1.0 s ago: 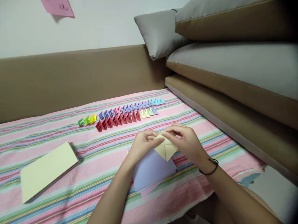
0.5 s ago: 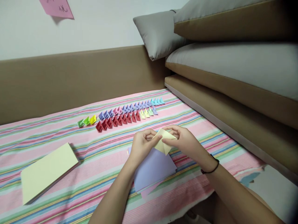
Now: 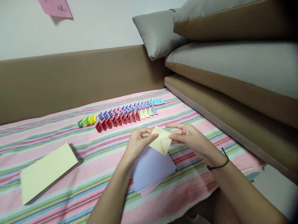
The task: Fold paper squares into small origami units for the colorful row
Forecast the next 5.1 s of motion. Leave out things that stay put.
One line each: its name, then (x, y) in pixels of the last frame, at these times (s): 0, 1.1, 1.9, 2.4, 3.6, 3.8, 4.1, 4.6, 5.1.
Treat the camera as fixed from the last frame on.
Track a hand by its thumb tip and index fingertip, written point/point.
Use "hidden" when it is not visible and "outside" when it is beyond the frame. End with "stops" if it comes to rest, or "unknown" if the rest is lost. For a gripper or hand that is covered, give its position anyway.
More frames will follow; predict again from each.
left hand: (159, 135)/(157, 137) (155, 132)/(153, 134) (159, 135)/(157, 136) (164, 142)/(161, 138) (158, 132)/(155, 122) (158, 133)/(158, 125) (158, 133)/(155, 123) (160, 133)/(157, 129) (158, 132)/(156, 132)
right hand: (168, 136)/(164, 125) (170, 131)/(168, 123) (172, 134)/(171, 124) (164, 140)/(163, 130) (167, 134)/(166, 137) (166, 133)/(168, 134) (166, 132)/(171, 136) (165, 134)/(169, 137) (162, 137)/(167, 133)

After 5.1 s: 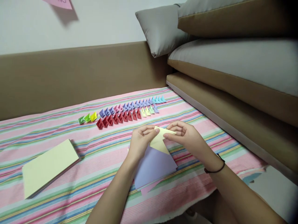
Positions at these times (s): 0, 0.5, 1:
right hand: (164, 135)/(169, 131) (161, 138)/(162, 131) (163, 134)/(163, 129)

